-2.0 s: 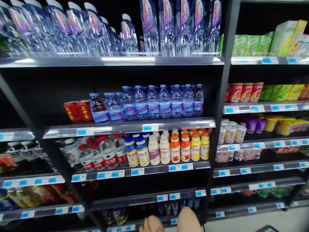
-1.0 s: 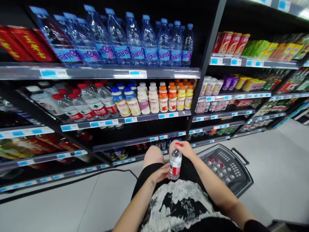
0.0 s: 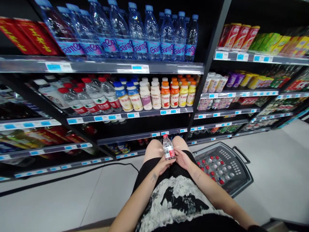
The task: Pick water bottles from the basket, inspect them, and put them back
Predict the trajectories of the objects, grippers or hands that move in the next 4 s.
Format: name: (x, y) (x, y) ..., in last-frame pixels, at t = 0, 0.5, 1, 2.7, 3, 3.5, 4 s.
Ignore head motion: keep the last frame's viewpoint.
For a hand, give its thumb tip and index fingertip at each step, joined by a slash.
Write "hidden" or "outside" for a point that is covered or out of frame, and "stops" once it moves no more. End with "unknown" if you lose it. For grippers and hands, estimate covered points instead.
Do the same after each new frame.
small red-capped water bottle with red and white label: (168, 148) (168, 149) (167, 150) (159, 156) (160, 154) (168, 140) (173, 130)
left hand: (175, 160)/(174, 151) (174, 164)/(173, 150) (171, 160)/(172, 154) (160, 164)/(162, 160) (163, 164)/(162, 156) (158, 164)/(156, 154) (148, 152)/(139, 147)
right hand: (176, 149)/(172, 149) (174, 156)/(172, 148) (173, 158)/(172, 150) (169, 162)/(166, 152) (165, 159)/(165, 153) unknown

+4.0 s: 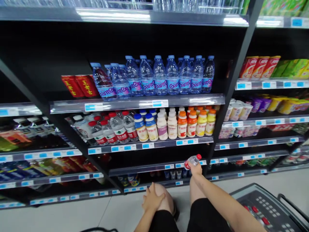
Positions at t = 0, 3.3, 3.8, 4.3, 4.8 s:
white-capped clear bottle with white label: hidden hidden (252, 226) (198, 202) (187, 229)

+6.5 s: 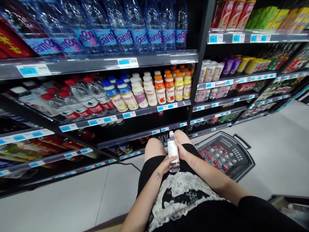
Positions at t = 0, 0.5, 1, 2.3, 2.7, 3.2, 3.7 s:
white-capped clear bottle with white label: (173, 153) (174, 153) (175, 150) (179, 146) (174, 144) (174, 146) (173, 147)
left hand: (178, 156)/(176, 154) (179, 157)/(176, 152) (178, 157)/(177, 151) (175, 152)/(177, 159) stops
right hand: (174, 140)/(168, 145) (172, 143)/(169, 145) (176, 139)/(171, 143) (185, 136)/(174, 143) (178, 137)/(169, 143) (178, 138)/(169, 144) unknown

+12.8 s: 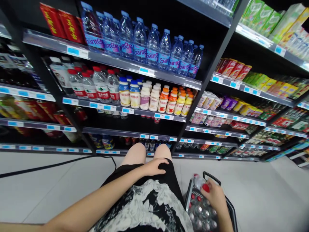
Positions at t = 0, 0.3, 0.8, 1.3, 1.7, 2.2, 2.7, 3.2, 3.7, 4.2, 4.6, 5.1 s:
small red-capped water bottle with red and white label: (200, 184) (173, 167) (144, 151) (147, 155) (149, 157) (150, 158) (149, 162) (149, 162) (152, 162) (153, 161) (152, 162) (154, 164)
left hand: (165, 173)/(170, 163) (168, 182)/(174, 163) (149, 160)/(150, 160) (147, 169)/(151, 167) (149, 171)/(152, 168) (152, 169)/(152, 164) (147, 178)/(153, 172) (147, 175)/(153, 173) (149, 177)/(154, 169) (148, 177)/(153, 170) (150, 178)/(154, 170) (153, 181)/(157, 167)
right hand: (202, 188)/(207, 190) (182, 158)/(185, 158) (152, 152)/(148, 156) (149, 161)/(148, 162) (151, 162)/(150, 165) (151, 162)/(151, 159) (153, 163)/(153, 156) (153, 159)/(150, 160) (154, 160)/(154, 156) (158, 156)/(155, 158) stops

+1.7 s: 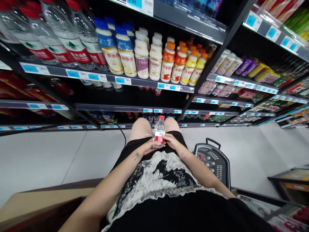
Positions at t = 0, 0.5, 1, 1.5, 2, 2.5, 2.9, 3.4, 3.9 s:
small red-capped water bottle with red and white label: (159, 131) (160, 132) (160, 136) (160, 136) (163, 136) (163, 135) (163, 135) (165, 137) (165, 139)
left hand: (161, 144)/(164, 141) (164, 142)/(161, 136) (161, 150)/(165, 144) (161, 147)/(165, 145) (163, 149)/(165, 141) (163, 150)/(165, 142) (165, 150)/(165, 142) (167, 151)/(167, 139) (169, 148)/(166, 143)
right hand: (162, 136)/(161, 139) (163, 136)/(161, 133) (165, 137)/(163, 130) (164, 133)/(161, 134) (164, 134)/(163, 130) (168, 130)/(165, 132) (168, 130)/(164, 131) (169, 130)/(165, 131) (166, 133)/(166, 133)

